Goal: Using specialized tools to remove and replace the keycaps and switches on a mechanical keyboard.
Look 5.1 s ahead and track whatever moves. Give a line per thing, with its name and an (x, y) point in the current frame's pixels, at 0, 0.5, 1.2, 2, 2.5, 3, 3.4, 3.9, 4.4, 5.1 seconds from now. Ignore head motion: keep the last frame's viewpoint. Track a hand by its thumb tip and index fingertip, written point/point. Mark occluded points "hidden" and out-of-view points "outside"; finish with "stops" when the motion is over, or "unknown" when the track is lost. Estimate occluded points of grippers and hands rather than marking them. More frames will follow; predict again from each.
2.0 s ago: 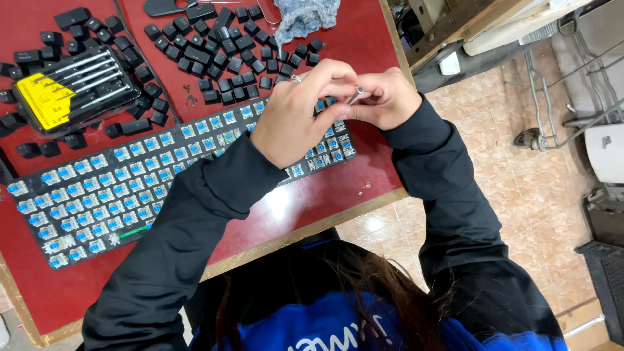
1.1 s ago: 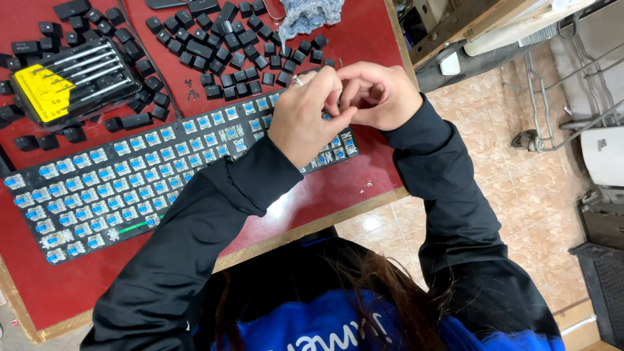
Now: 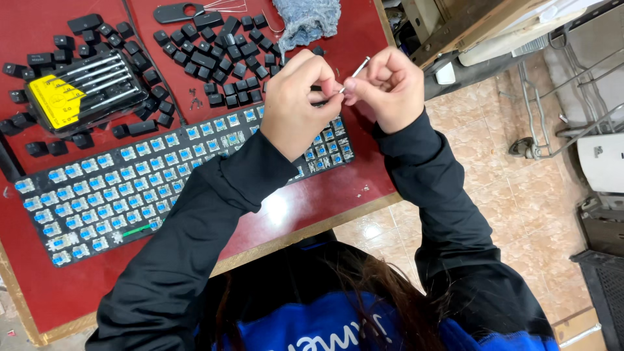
small silver precision screwdriver: (352, 77) (346, 95) (343, 103) (350, 114) (343, 110) stops
left hand: (336, 91)/(326, 100) (344, 116)/(335, 98) (339, 120)/(339, 102) (341, 119)/(347, 87) (345, 123)/(345, 90) (340, 121)/(346, 74) (342, 119)/(348, 80) (336, 121)/(347, 80) (356, 109)/(353, 83) (353, 113)/(352, 91)
right hand: (341, 86)/(368, 85) (341, 97)/(345, 91) (338, 103)/(337, 106) (346, 114)/(340, 117) (332, 116)/(338, 104) (334, 120)/(337, 116) (333, 116)/(346, 113) (334, 122)/(338, 115) (342, 108)/(346, 108) (333, 114)/(346, 119)

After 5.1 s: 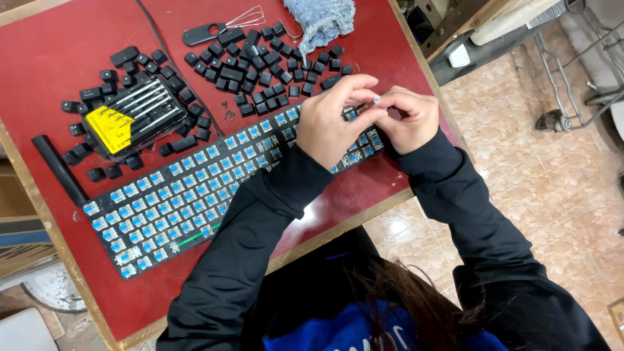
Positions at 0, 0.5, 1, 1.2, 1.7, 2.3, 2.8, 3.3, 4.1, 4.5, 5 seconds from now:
small silver precision screwdriver: (371, 104) (378, 105) (378, 105) (381, 109) (377, 106) (419, 104) (442, 125) (443, 124) (237, 76) (223, 88) (225, 90)
left hand: (383, 104)/(380, 82) (384, 104)/(388, 77) (386, 109)/(386, 77) (384, 106)/(386, 80) (380, 103)/(388, 80) (376, 107)/(384, 59) (393, 141)/(387, 141) (363, 185)/(349, 187) (250, 286)/(247, 278) (234, 280)/(245, 276) (239, 277)/(245, 272)
right hand: (362, 108)/(375, 111) (363, 112)/(373, 120) (359, 116)/(366, 121) (360, 115)/(375, 125) (359, 119)/(372, 127) (398, 108)/(394, 105) (425, 125)/(422, 118) (430, 124)/(425, 117) (248, 85)/(217, 42) (229, 104)/(218, 101) (237, 108)/(228, 106)

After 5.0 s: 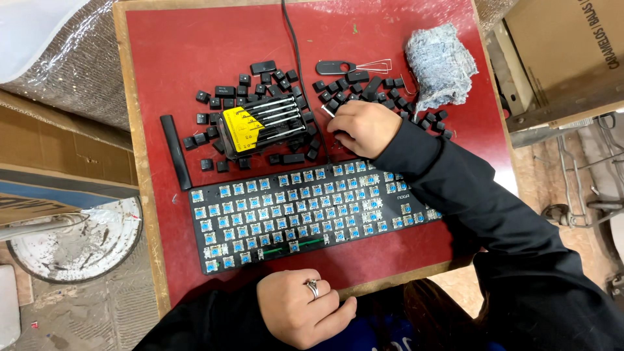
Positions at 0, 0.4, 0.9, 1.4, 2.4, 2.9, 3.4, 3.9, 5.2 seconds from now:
small silver precision screwdriver: (333, 117) (330, 119) (328, 121) (345, 109) (337, 141) (330, 145) (328, 147) (380, 130) (345, 151)
left hand: (346, 304)/(352, 300) (348, 300)/(351, 296) (353, 298)/(348, 292) (351, 296)/(349, 287) (343, 288)/(348, 280) (340, 280)/(346, 274) (340, 280)/(348, 272) (339, 278)/(346, 272) (344, 279)/(356, 274)
right hand: (337, 135)/(330, 131) (336, 132)/(329, 130) (337, 130)/(331, 131) (351, 128)/(335, 121) (335, 151)/(326, 148) (326, 166)/(321, 158) (324, 163)/(319, 157) (370, 128)/(366, 136) (343, 157)/(323, 148)

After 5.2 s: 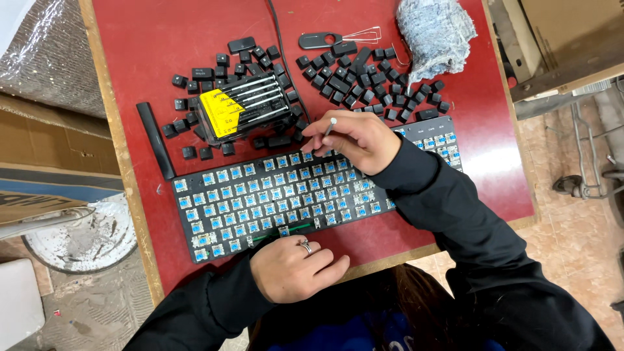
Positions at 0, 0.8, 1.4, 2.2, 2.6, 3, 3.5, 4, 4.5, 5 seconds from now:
left hand: (334, 263)/(346, 257) (323, 232)/(332, 222) (330, 132)/(322, 133) (329, 136)/(332, 116) (331, 137)/(323, 112) (335, 139)/(323, 117) (324, 136)/(315, 95) (324, 145)/(315, 103) (320, 143)/(316, 110) (318, 141)/(313, 102)
right hand: (326, 138)/(305, 130) (317, 143)/(308, 144) (311, 140)/(324, 139) (317, 139)/(328, 141) (312, 140)/(323, 144) (309, 138)/(321, 144) (323, 145)/(313, 124) (316, 142)/(314, 137) (317, 137)/(319, 137) (315, 139)/(317, 142)

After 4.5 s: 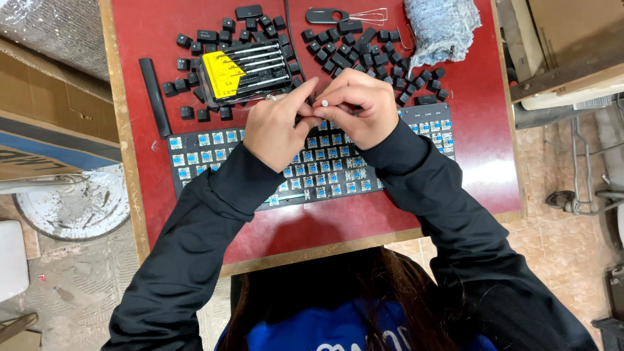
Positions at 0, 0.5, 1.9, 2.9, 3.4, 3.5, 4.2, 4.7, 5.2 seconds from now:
small silver precision screwdriver: (322, 107) (320, 110) (383, 165) (391, 177) (413, 156) (441, 134) (394, 96) (387, 102) (384, 95)
left hand: (317, 118)/(316, 82) (315, 115)/(313, 73) (315, 91)/(322, 90) (382, 92)/(383, 96) (357, 107)/(361, 87) (357, 106)/(362, 91) (355, 108)/(371, 91) (358, 111)/(376, 80) (371, 113)/(385, 64)
right hand: (314, 106)/(316, 106) (312, 107)/(313, 109) (393, 179)/(376, 183) (410, 195)/(380, 193) (420, 171)/(405, 167) (427, 138)/(417, 133) (397, 93)/(383, 102) (385, 99)/(382, 100) (380, 100)/(380, 89)

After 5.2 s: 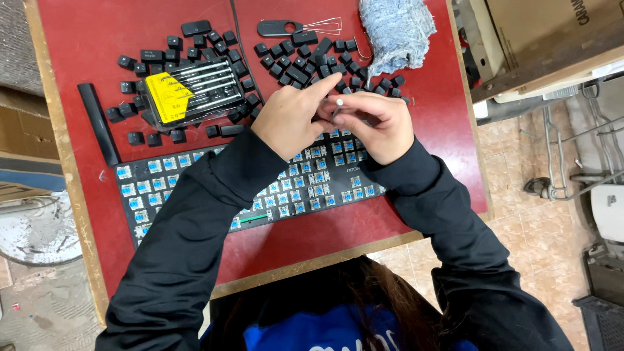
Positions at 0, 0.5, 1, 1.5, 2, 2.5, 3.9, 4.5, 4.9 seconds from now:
small silver precision screwdriver: (336, 109) (344, 112) (345, 113) (344, 114) (341, 114) (346, 114) (343, 116) (339, 118) (347, 122)
left hand: (331, 124)/(339, 74) (330, 125)/(345, 78) (342, 137)/(346, 85) (356, 117)/(343, 94) (354, 123)/(350, 103) (354, 122)/(365, 106) (351, 126)/(356, 85) (343, 118)/(352, 89) (351, 123)/(358, 104)
right hand: (333, 115)/(331, 104) (338, 111)/(328, 107) (335, 116)/(336, 108) (333, 117)/(339, 111) (327, 117)/(344, 126) (325, 121)/(344, 126) (335, 117)/(339, 127) (331, 119)/(333, 125) (328, 119)/(334, 122)

